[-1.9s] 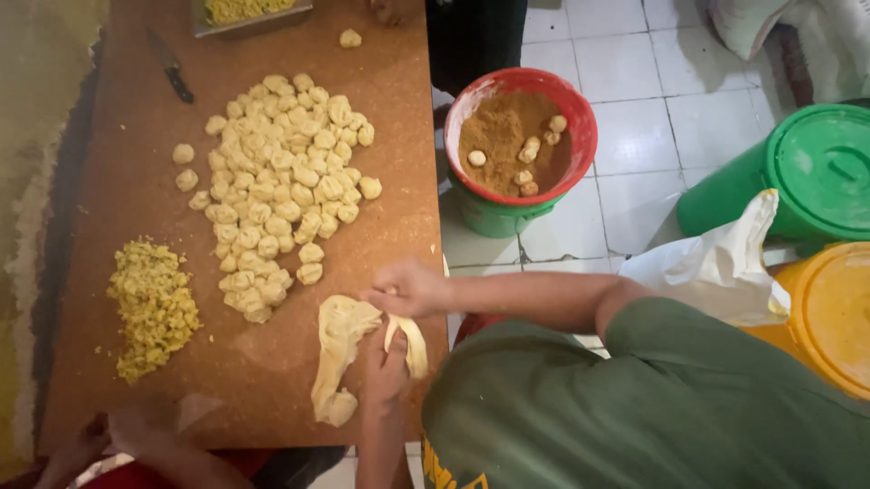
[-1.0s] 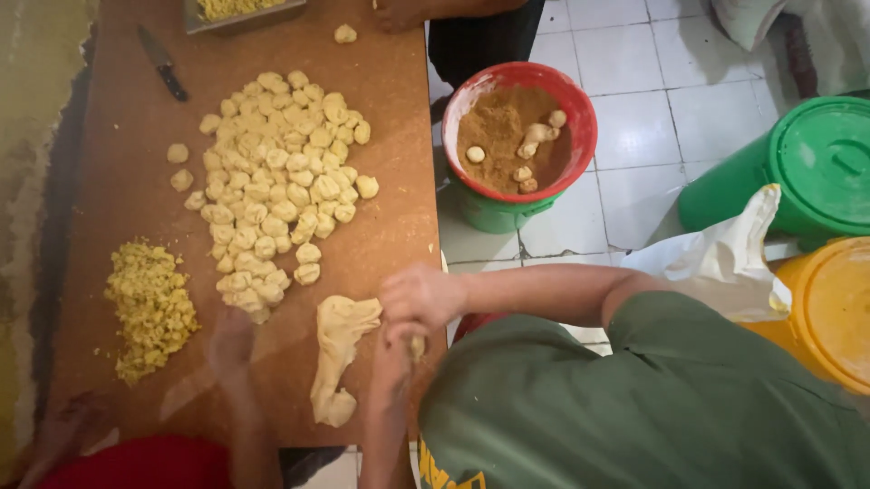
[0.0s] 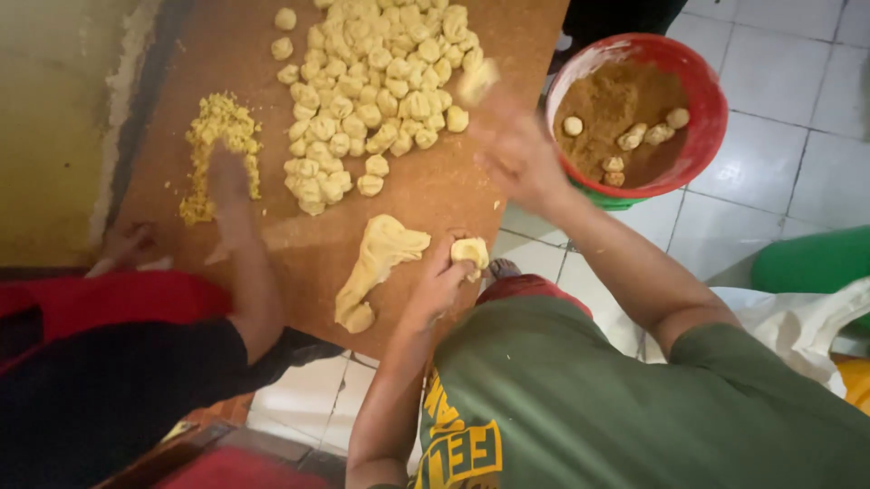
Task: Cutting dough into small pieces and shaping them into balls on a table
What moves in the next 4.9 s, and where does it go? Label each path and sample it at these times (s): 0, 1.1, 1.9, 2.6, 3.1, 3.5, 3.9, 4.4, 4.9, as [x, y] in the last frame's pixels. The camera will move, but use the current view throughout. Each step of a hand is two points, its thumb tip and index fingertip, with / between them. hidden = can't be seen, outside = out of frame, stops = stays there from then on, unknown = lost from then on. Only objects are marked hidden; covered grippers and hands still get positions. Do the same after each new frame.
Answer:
long lump of yellow dough: [375, 265] [375, 265] [375, 265] [375, 265] [375, 265] [382, 245] [360, 258] [424, 245] [412, 297]
short piece of yellow dough: [469, 253] [517, 235] [507, 261] [497, 284] [468, 233] hidden hidden hidden hidden
small dough ball: hidden [498, 158] [473, 102] stops
left hand: [474, 266]/[474, 237] [518, 257]/[521, 244] [462, 229]/[467, 253] [497, 280]/[494, 295] [478, 241]/[489, 248] [396, 279]/[356, 281] [378, 279]/[344, 280] [388, 294]/[379, 280] [420, 289]/[422, 273]
right hand: [481, 164]/[482, 140] [507, 153]/[521, 134] [461, 222]/[480, 220] [479, 217]/[494, 222] [465, 223]/[460, 217] [445, 204]/[441, 204] [394, 274]/[366, 234] [476, 244]/[460, 214] [417, 210]/[408, 180]

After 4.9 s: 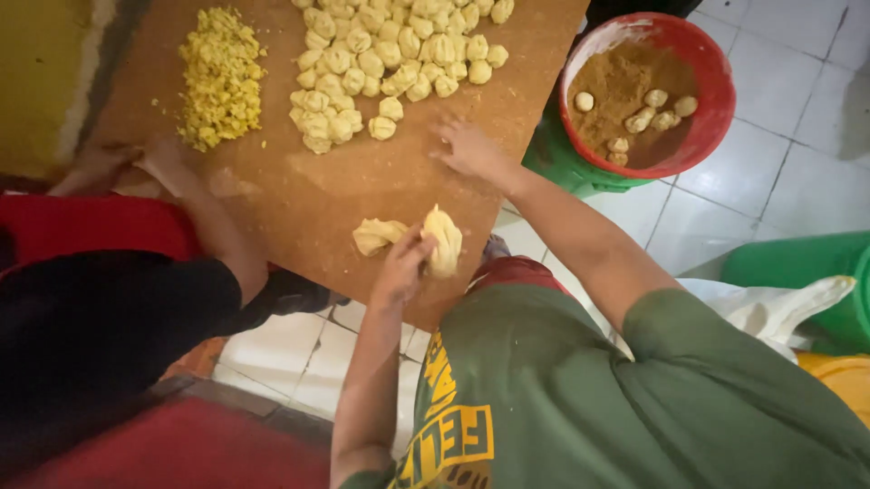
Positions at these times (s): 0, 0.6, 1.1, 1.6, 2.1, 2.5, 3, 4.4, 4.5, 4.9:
long lump of yellow dough: [424, 240] [410, 240] [425, 212] [456, 217] [425, 222] [452, 214] [432, 220] [441, 216] [452, 217] [423, 217]
left hand: [432, 234]/[433, 221] [456, 251]/[446, 234] [472, 207]/[480, 211] [513, 212]/[518, 203] [464, 213]/[467, 203] [522, 201]/[524, 205] [493, 214]/[470, 186] [478, 197]/[487, 208] [507, 203]/[511, 203] [454, 217]/[462, 211]
right hand: [433, 155]/[426, 123] [435, 261]/[444, 254] [457, 218]/[459, 208] [453, 149]/[462, 141] [468, 188]/[473, 184] [451, 166]/[471, 166] [497, 195]/[500, 195] [432, 172]/[459, 174] [424, 171]/[433, 161] [445, 199]/[460, 196]

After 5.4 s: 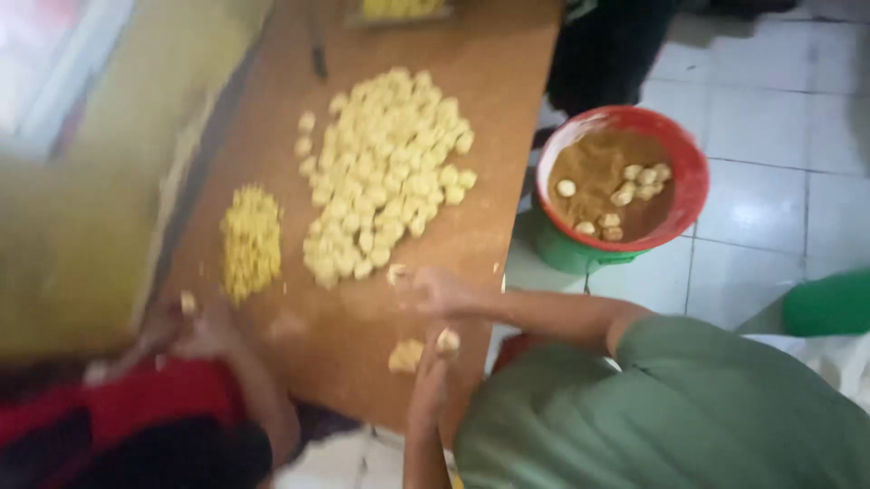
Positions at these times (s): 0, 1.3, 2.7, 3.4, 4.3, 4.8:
long lump of yellow dough: [427, 349] [448, 358] hidden [455, 342] [468, 356] [442, 361]
left hand: [444, 344]/[450, 333] [429, 329]/[440, 334] [440, 357]/[428, 341] [462, 344]/[464, 330] [464, 343]/[468, 335] [442, 334]/[444, 330]
right hand: [402, 303]/[395, 301] [403, 335]/[424, 331] [410, 383]/[410, 376] [406, 300]/[407, 286] [390, 308]/[397, 289] [410, 350]/[415, 340]

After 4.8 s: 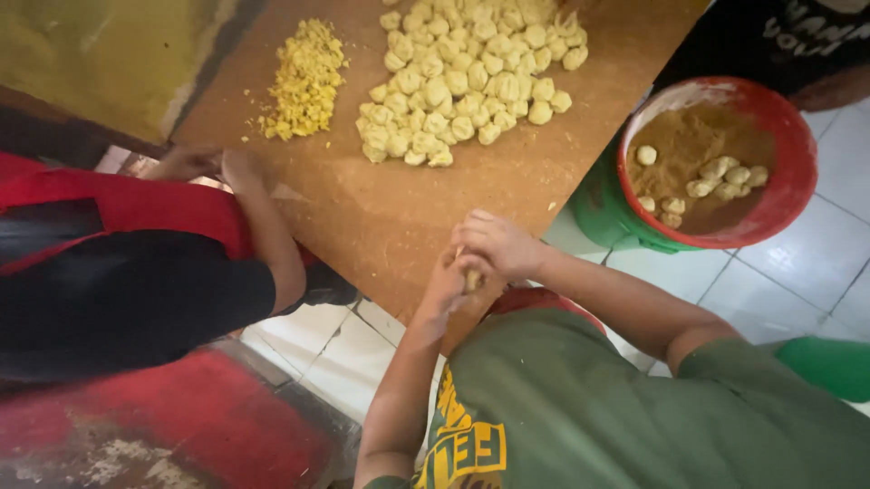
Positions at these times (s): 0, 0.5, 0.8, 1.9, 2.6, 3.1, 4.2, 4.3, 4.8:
long lump of yellow dough: [472, 278] [502, 278] [473, 247] [459, 284] hidden hidden [474, 223] [447, 216] [439, 190]
small dough ball: hidden [480, 194] [446, 81] hidden hidden hidden hidden hidden hidden
left hand: [474, 255]/[476, 251] [494, 270]/[502, 260] [476, 262]/[475, 234] [456, 290]/[459, 293] [473, 311]/[465, 282] [494, 269]/[503, 274] [480, 226]/[466, 211] [454, 217]/[453, 207] [460, 179]/[473, 196]
right hand: [459, 256]/[463, 249] [457, 207]/[477, 201] [467, 191]/[466, 171] [441, 243]/[464, 253] [438, 321]/[437, 314] [478, 246]/[494, 262] [452, 91]/[452, 85] [448, 107]/[432, 108] [434, 156]/[453, 161]

